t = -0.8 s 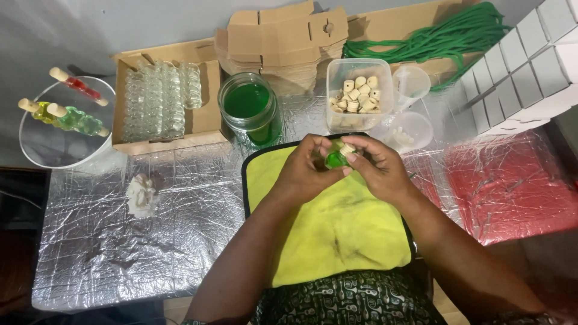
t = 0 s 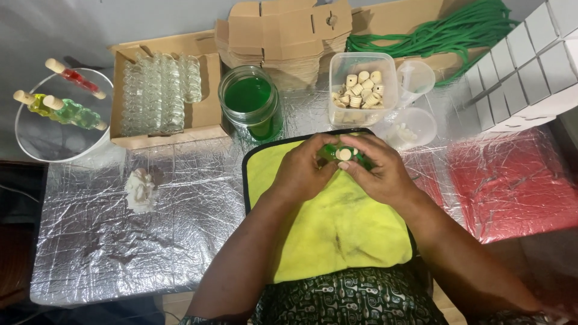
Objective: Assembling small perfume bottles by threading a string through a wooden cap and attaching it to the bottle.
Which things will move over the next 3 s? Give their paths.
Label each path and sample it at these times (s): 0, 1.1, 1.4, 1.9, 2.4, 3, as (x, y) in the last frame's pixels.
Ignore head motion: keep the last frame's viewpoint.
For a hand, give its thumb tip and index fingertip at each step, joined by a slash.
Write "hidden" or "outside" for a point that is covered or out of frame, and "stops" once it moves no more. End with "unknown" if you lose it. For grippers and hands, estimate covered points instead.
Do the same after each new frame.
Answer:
small green perfume bottle with wooden cap and green string: (341, 155) (341, 157) (340, 153) (319, 134) (315, 126) (313, 127)
left hand: (335, 166)/(336, 141) (336, 165)/(336, 148) (336, 162)/(333, 146) (326, 142)/(315, 125) (321, 136)/(310, 118) (323, 135)/(304, 112)
right hand: (344, 163)/(342, 137) (341, 163)/(342, 146) (338, 162)/(343, 138) (346, 156)/(339, 140) (355, 153)/(341, 142) (355, 129)/(347, 121)

